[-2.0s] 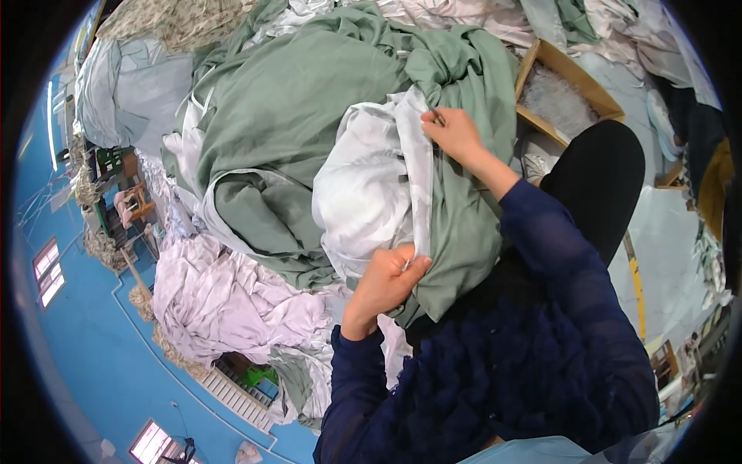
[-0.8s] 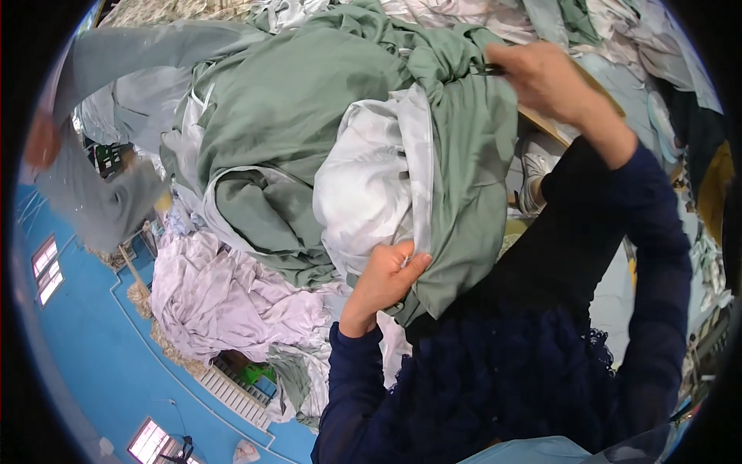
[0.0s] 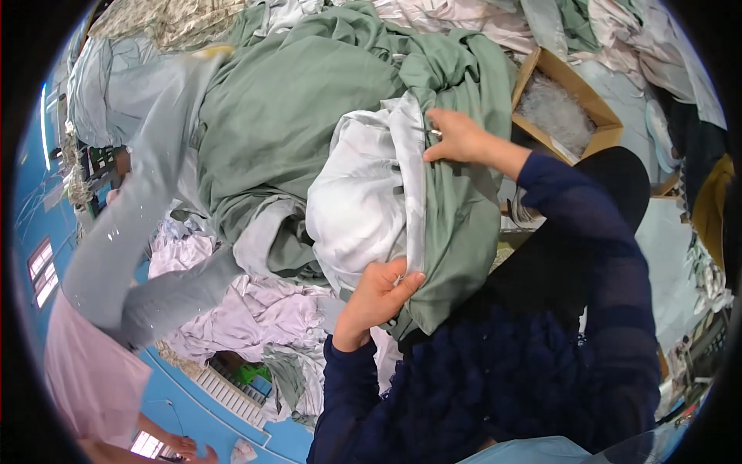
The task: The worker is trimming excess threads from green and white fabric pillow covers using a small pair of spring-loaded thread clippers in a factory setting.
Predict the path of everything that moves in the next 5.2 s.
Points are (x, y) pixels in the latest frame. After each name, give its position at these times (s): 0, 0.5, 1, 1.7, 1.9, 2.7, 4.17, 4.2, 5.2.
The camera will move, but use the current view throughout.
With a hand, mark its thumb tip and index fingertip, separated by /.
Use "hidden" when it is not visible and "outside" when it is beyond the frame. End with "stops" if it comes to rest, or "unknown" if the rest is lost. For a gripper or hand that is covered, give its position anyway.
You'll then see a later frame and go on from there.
green and white fabric cover: (403, 197) (395, 196) (394, 194) (395, 181) (394, 183) (398, 196) (383, 248) (382, 252) (372, 277)
small dark thread clippers: (434, 130) (522, 52) (507, 67) hidden hidden (429, 113) hidden hidden (588, 146)
left hand: (417, 278)/(422, 275) (411, 280)/(415, 279) (411, 280)/(411, 282) (409, 283)/(418, 282) (410, 281)/(412, 283) (415, 282)/(396, 291) (299, 319)/(303, 310) (296, 325)/(299, 315) (344, 322)/(336, 315)
right hand: (429, 145)/(423, 116) (512, 55)/(515, 64) (502, 80)/(500, 58) (530, 49)/(538, 48) (589, 79)/(593, 76) (415, 115)/(433, 121) outside (499, 0)/outside (520, 151)/(511, 136)

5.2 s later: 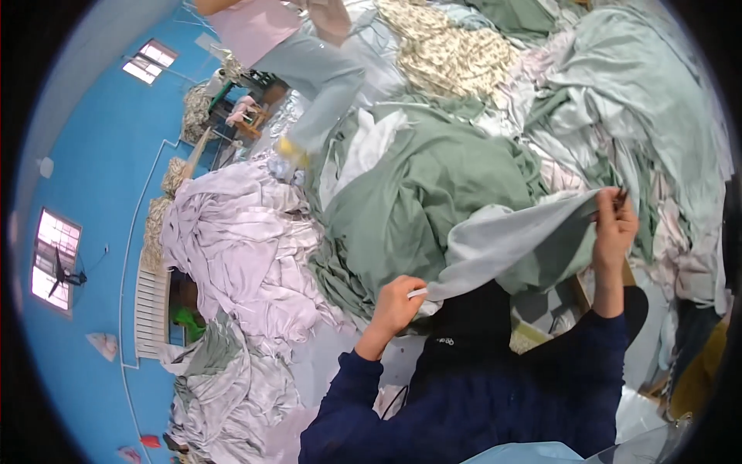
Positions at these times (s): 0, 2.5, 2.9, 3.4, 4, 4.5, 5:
green and white fabric cover: (510, 241) (513, 252) (514, 255) (512, 260) (508, 256) stops
small dark thread clippers: (620, 198) (480, 311) (529, 300) (603, 254) (584, 240) (515, 312) (506, 302)
left hand: (423, 294)/(421, 285) (449, 306)/(449, 304) (430, 309)/(434, 300) (421, 297)/(421, 294) (456, 315)/(455, 295) (470, 307)/(459, 282) (479, 292)/(479, 287)
right hand: (602, 192)/(599, 193) (476, 313)/(482, 290) (523, 293)/(519, 282) (585, 250)/(583, 244) (568, 246)/(574, 229) (509, 316)/(511, 301) (507, 301)/(506, 290)

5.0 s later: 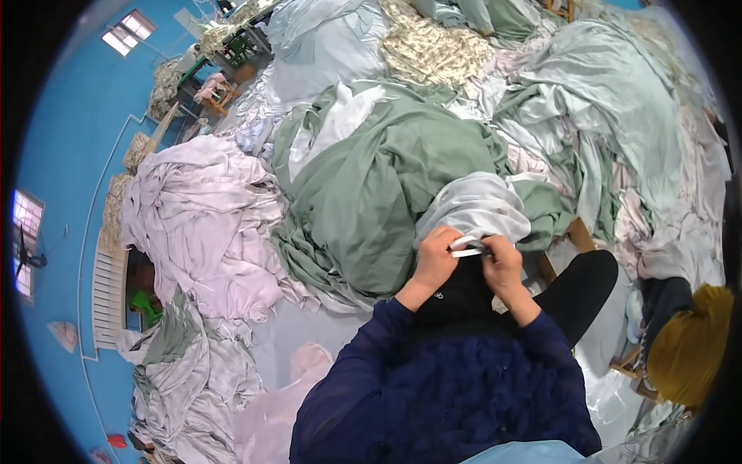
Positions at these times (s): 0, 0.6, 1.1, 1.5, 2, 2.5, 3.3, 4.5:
green and white fabric cover: (487, 209) (551, 206) (538, 239) (531, 245) (524, 238) stops
small dark thread clippers: (487, 254) (699, 225) (671, 307) (643, 316) (599, 303) (523, 277) (575, 264) (532, 269)
left hand: (460, 244)/(460, 239) (423, 185)/(422, 173) (398, 217)/(402, 205) (401, 237)/(408, 224) (510, 287)/(514, 289) (509, 272)/(513, 267) (507, 277)/(510, 275) (509, 276)/(513, 276)
right hand: (488, 254)/(487, 241) (691, 224)/(695, 204) (670, 299)/(672, 292) (640, 308)/(642, 305) (594, 291)/(596, 285) (518, 280)/(522, 267) (567, 257)/(567, 258) (518, 276)/(518, 279)

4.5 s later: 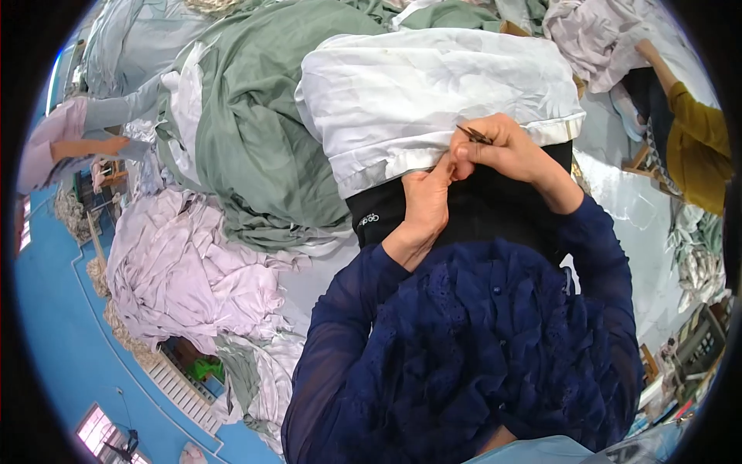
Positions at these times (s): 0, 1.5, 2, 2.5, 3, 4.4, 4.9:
green and white fabric cover: (435, 93) (435, 90) (440, 91) (441, 92) (442, 89) (434, 92) (448, 84)
small dark thread clippers: (474, 135) (518, 110) (502, 135) (479, 126) (478, 137) (517, 87) outside
right hand: (459, 156)/(462, 156) (500, 107)/(500, 102) (485, 153)/(488, 149) (485, 131)/(479, 123) (477, 143)/(466, 126) (515, 98)/(510, 89) outside

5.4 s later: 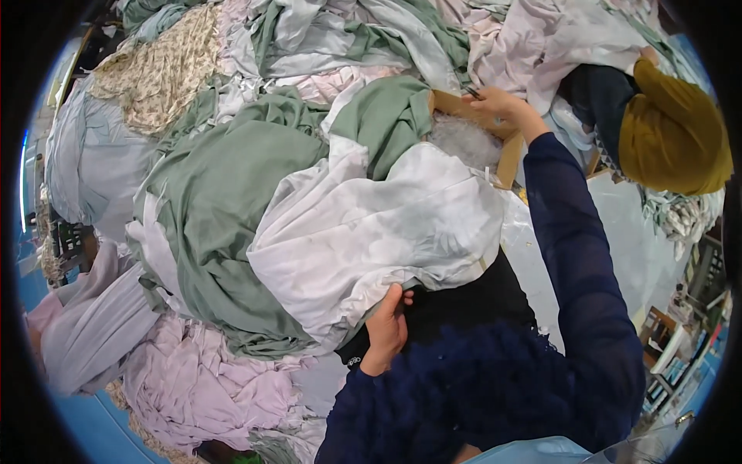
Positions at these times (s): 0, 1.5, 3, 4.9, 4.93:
green and white fabric cover: (377, 218) (372, 245) (376, 234) (388, 235) (388, 235)
small dark thread clippers: (474, 94) (418, 271) (418, 286) (519, 238) (520, 239)
left hand: (394, 286)/(397, 280) (392, 297)/(395, 294) (398, 293)/(397, 285) (394, 303)/(393, 298) (394, 304)/(394, 299)
right hand: (472, 106)/(466, 102) (403, 276)/(406, 277) (425, 292)/(417, 280) (503, 229)/(504, 227) (504, 232)/(505, 228)

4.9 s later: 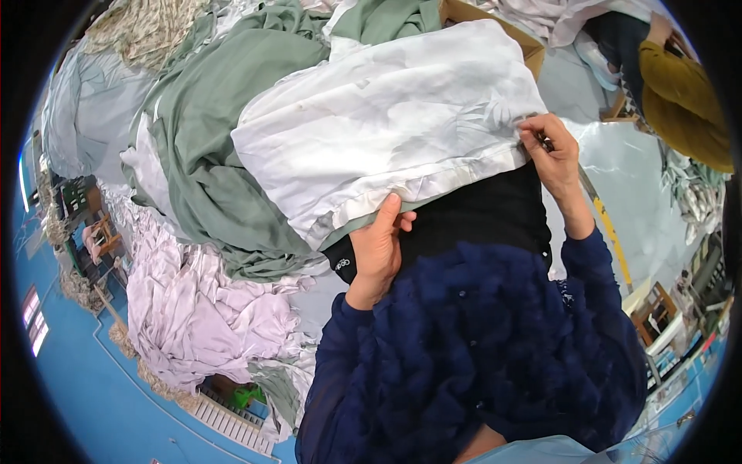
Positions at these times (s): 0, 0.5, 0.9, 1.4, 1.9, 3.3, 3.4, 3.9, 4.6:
green and white fabric cover: (390, 116) (381, 115) (373, 121) (379, 123) (376, 135) (386, 128) (384, 128) (376, 147) (374, 145)
small dark thread clippers: (543, 140) (500, 167) (480, 183) (457, 192) (511, 191) (581, 115) (577, 116) (587, 150) (425, 204)
left hand: (394, 196)/(393, 192) (381, 221)/(376, 215) (373, 194)/(371, 176) (357, 209)/(362, 197) (303, 241)/(295, 226) (307, 246)/(288, 227) (315, 251)/(295, 224) (336, 245)/(328, 223) (345, 228)/(344, 217)
right hand: (524, 130)/(525, 126) (505, 168)/(492, 150) (466, 180)/(466, 155) (474, 176)/(453, 167) (527, 188)/(509, 162) (580, 112)/(574, 95) (575, 114)/(570, 97) (574, 145)/(573, 126) (414, 209)/(409, 207)

